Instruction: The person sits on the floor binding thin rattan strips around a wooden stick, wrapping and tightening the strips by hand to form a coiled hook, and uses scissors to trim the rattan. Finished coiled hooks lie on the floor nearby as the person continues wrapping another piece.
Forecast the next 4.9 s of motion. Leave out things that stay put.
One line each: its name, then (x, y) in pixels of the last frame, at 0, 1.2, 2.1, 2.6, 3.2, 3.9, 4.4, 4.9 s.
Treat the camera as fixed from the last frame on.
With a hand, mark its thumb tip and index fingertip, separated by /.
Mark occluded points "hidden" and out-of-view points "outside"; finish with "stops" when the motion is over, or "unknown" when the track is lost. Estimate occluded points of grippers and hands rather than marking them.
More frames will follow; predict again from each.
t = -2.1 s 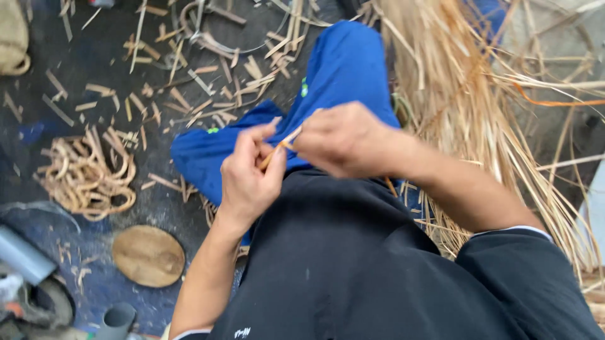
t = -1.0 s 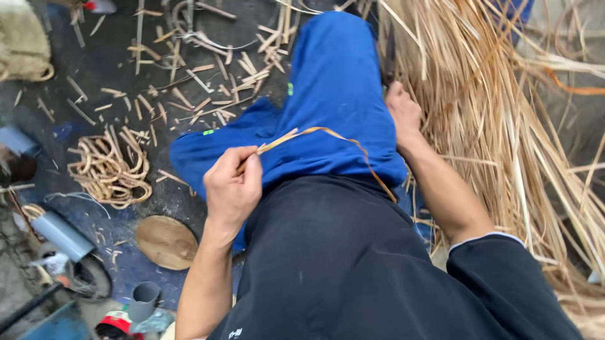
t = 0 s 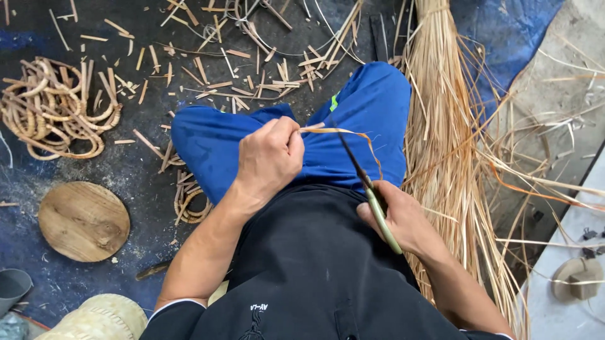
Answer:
rattan-wrapped U-shaped hook: (301, 130) (315, 156) (319, 165) (316, 170) (314, 169) (316, 170) (321, 171) (323, 172)
left hand: (296, 129)/(294, 132) (315, 160)/(319, 154) (321, 175)/(320, 167) (322, 176)/(321, 168) (320, 175)/(320, 166) (318, 174)/(320, 167) (321, 177)/(324, 170) (322, 176)/(325, 170)
right hand: (360, 207)/(369, 190) (330, 171)/(338, 147) (363, 172)/(346, 166) (338, 169)/(336, 173) (335, 164)/(334, 169) (335, 167)/(330, 174) (333, 192)/(315, 172) (339, 181)/(328, 180)

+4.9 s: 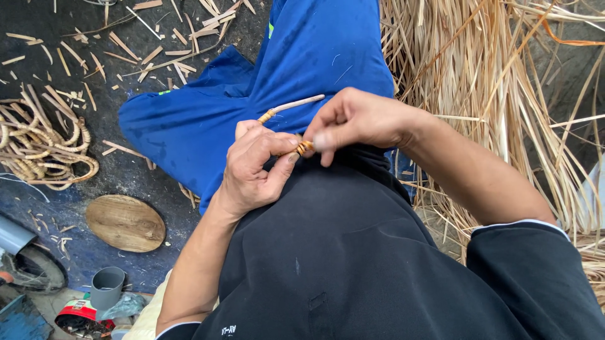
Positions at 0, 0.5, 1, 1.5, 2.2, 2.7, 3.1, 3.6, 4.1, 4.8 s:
right hand: (317, 151)/(309, 149) (325, 121)/(312, 129) (317, 143)/(317, 146) (314, 149)/(312, 146) (316, 141)/(318, 141) (315, 144)/(317, 145) (304, 159)/(308, 139) (319, 137)/(313, 133) (313, 141)/(312, 138) (309, 144)/(320, 142)

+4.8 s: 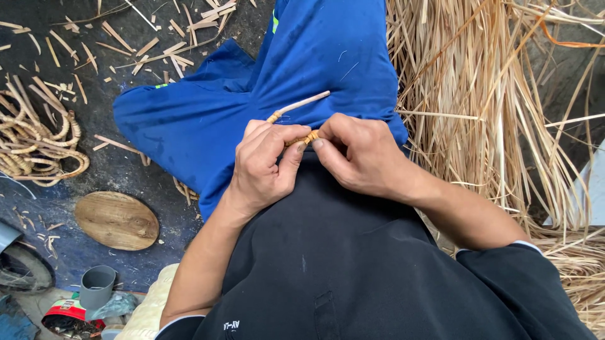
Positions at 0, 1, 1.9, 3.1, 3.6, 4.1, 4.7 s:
left hand: (303, 140)/(304, 132) (303, 140)/(305, 133) (303, 140)/(304, 134) (298, 139)/(295, 135) (300, 144)/(298, 132) (315, 146)/(296, 136) (301, 141)/(291, 133)
right hand: (317, 139)/(328, 137) (322, 139)/(312, 135) (321, 132)/(323, 124) (313, 133)/(317, 147) (317, 129)/(321, 141) (315, 124)/(320, 140) (310, 143)/(308, 141)

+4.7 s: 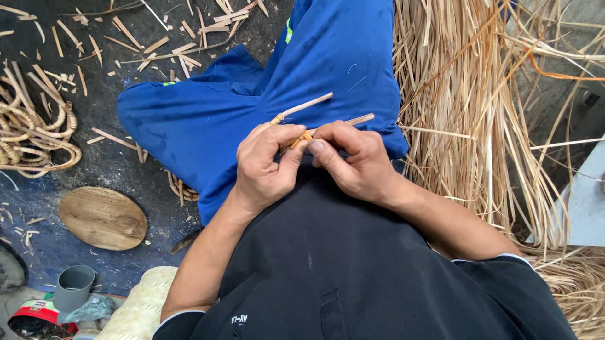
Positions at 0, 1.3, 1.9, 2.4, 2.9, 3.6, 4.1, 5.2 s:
rattan-wrapped U-shaped hook: (301, 138) (306, 140) (312, 141) (300, 131) (300, 148) (304, 154) (299, 146) (272, 205)
left hand: (306, 142)/(299, 133) (299, 141)/(305, 135) (306, 143)/(312, 137) (313, 141)/(316, 135) (320, 160)/(310, 137) (309, 164)/(303, 153) (299, 161)/(284, 157) (249, 211)/(268, 193)
right hand: (315, 144)/(313, 143) (326, 158)/(323, 147) (329, 161)/(317, 147) (326, 153)/(326, 142) (328, 145)/(326, 148) (323, 166)/(328, 165) (317, 167)/(339, 143) (288, 186)/(291, 188)

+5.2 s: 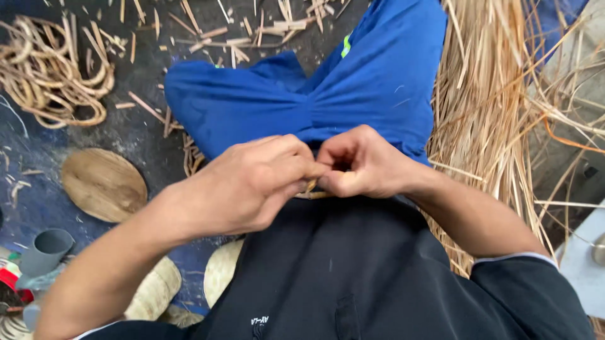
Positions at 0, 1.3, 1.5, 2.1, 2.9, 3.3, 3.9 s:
rattan-wrapped U-shaped hook: (311, 187) (334, 206) (316, 195) (344, 230) (355, 226) (353, 231) (342, 139)
left hand: (298, 184)/(321, 169) (297, 210)/(313, 209) (291, 187)/(304, 185) (315, 270)/(330, 255) (336, 240)/(348, 213) (349, 236)/(329, 219) (313, 156)/(327, 143)
right hand: (324, 176)/(324, 179) (357, 224)/(390, 214) (339, 210)/(350, 190) (354, 276)/(396, 257) (349, 251)/(379, 231) (361, 259)/(396, 246) (366, 150)/(370, 117)

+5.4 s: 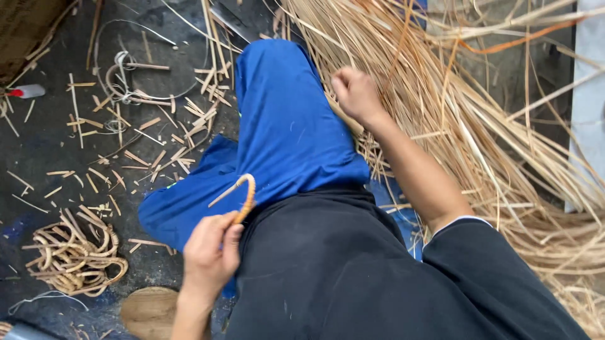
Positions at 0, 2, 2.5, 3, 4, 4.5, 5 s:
rattan-wrapped U-shaped hook: (246, 198) hidden hidden (153, 234) (196, 183) (185, 198) (185, 184)
green-handled scissors: hidden (407, 128) (407, 128) (407, 128) (349, 146) (297, 164) (351, 137)
wooden-handled tool: (346, 117) (346, 117) (346, 117) (329, 81) hidden hidden hidden
right hand: (331, 82)/(332, 83) (377, 182)/(382, 177) (361, 144)/(364, 131) (355, 120)/(362, 116) (338, 169)/(347, 132) (303, 184)/(305, 148) (324, 154)/(340, 129)

